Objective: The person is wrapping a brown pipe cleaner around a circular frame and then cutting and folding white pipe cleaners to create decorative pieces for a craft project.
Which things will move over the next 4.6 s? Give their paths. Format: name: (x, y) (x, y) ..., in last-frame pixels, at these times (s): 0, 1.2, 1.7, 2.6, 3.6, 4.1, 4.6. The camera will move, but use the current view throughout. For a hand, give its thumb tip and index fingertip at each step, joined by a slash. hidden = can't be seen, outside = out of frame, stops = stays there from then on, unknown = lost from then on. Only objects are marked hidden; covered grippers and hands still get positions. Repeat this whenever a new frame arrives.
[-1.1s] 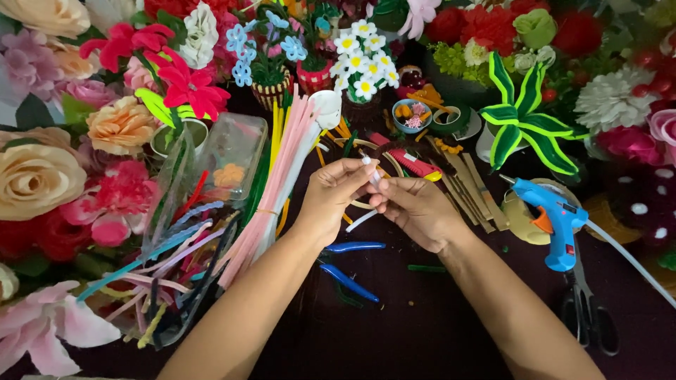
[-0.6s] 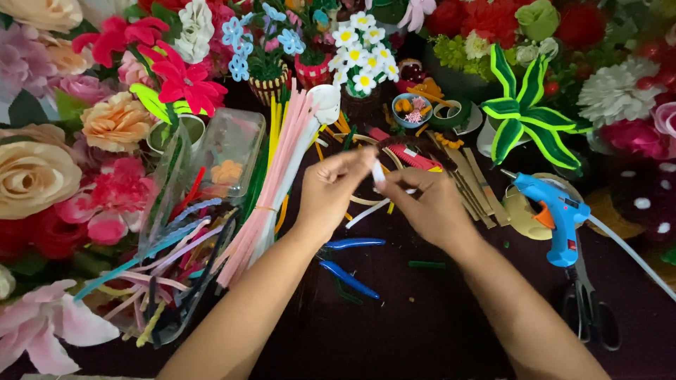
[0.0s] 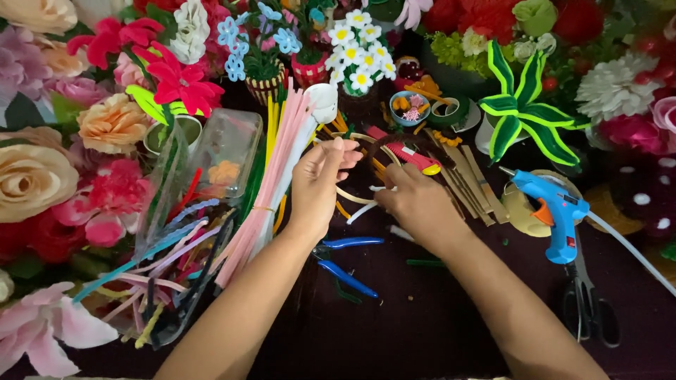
short white pipe cleaner piece: (363, 210) (379, 190) (383, 183) (348, 166) (369, 184) (376, 164) (363, 167)
left hand: (340, 143)/(357, 145) (390, 180)/(391, 173) (382, 184)/(385, 182) (341, 147)/(340, 145) (368, 162)/(369, 160) (376, 166)/(378, 156) (363, 161)/(361, 151)
right hand: (388, 213)/(384, 201) (384, 160)/(383, 165) (384, 164)/(387, 169) (369, 190)/(371, 186) (372, 194)/(367, 186) (377, 183)/(374, 186) (379, 168)/(378, 169)

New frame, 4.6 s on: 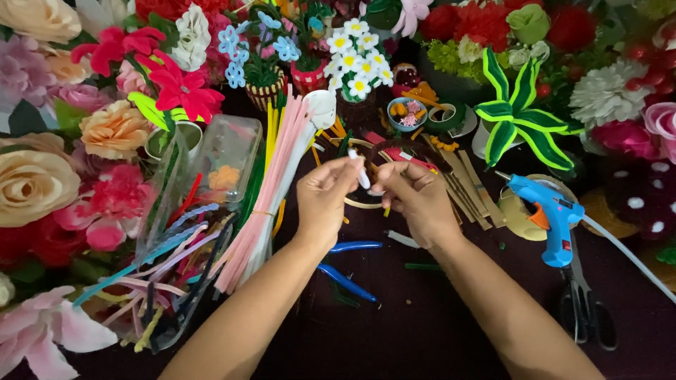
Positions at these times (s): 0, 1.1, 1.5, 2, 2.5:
short white pipe cleaner piece: (360, 172) (364, 179) (364, 182) (374, 185) (392, 223)
left hand: (360, 166)/(358, 156) (363, 165)/(362, 155) (361, 168)/(360, 156) (371, 171)/(370, 163) (349, 158)/(349, 149)
right hand: (376, 173)/(375, 174) (369, 190)/(362, 194) (371, 188)/(363, 192) (379, 191)/(376, 196) (402, 194)/(401, 182)

